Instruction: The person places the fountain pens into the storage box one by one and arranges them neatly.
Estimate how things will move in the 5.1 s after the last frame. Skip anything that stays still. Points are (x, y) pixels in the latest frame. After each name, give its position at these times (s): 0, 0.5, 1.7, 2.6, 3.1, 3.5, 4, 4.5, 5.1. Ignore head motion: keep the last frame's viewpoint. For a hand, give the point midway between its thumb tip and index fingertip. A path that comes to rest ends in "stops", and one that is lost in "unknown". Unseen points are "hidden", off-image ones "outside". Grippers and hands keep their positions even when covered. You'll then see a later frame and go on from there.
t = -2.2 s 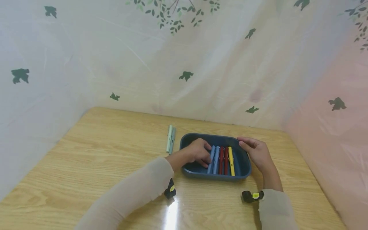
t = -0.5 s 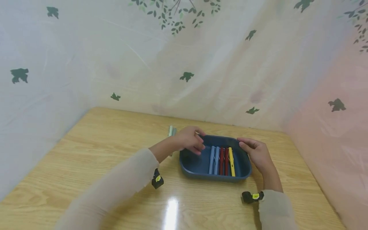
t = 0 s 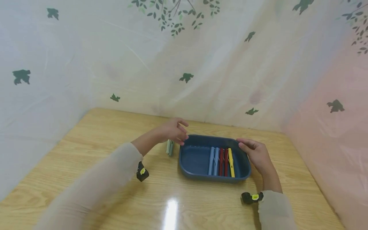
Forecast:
pale mint fountain pen: (168, 146) (168, 146) (166, 142) (155, 146) (154, 145) (152, 144) (151, 143) (151, 138) (155, 131)
left hand: (188, 132) (174, 129) (169, 137) (161, 139) (161, 140) (159, 138) (155, 136) (155, 131) (160, 123)

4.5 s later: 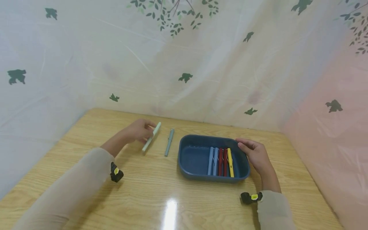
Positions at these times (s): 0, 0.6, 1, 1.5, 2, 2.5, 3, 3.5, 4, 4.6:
pale mint fountain pen: (152, 137) (157, 129) (166, 126) (182, 126) (197, 133) (203, 145) (206, 154) (204, 157) (205, 159) (206, 160)
left hand: (154, 131) (160, 123) (169, 121) (185, 121) (200, 127) (207, 138) (208, 148) (207, 151) (207, 155) (207, 156)

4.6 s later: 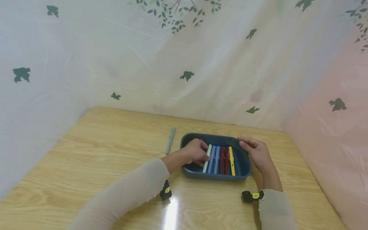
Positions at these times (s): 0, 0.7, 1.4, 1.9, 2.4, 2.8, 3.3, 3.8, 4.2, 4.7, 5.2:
left hand: (209, 155) (209, 156) (208, 156) (207, 156) (207, 155) (208, 149) (201, 138) (185, 128) (176, 130) (174, 136) (175, 136)

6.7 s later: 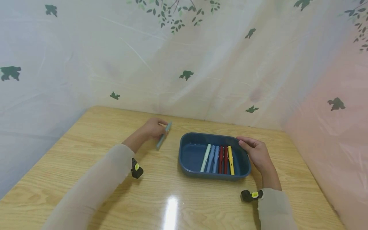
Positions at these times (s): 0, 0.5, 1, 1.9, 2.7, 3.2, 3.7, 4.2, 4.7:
grey-green fountain pen: (164, 136) (167, 129) (171, 124) (182, 127) (195, 141) (201, 150) (202, 153) (202, 155) (203, 158)
left hand: (167, 129) (169, 122) (172, 118) (185, 120) (199, 130) (206, 139) (206, 144) (206, 148) (204, 149)

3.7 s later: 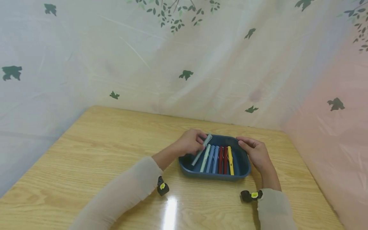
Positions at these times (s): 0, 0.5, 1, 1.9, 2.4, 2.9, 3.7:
grey-green fountain pen: (202, 150) (202, 153) (201, 156) stops
left hand: (206, 144) (205, 147) (203, 148) (202, 151) (202, 151) (200, 151) (201, 148)

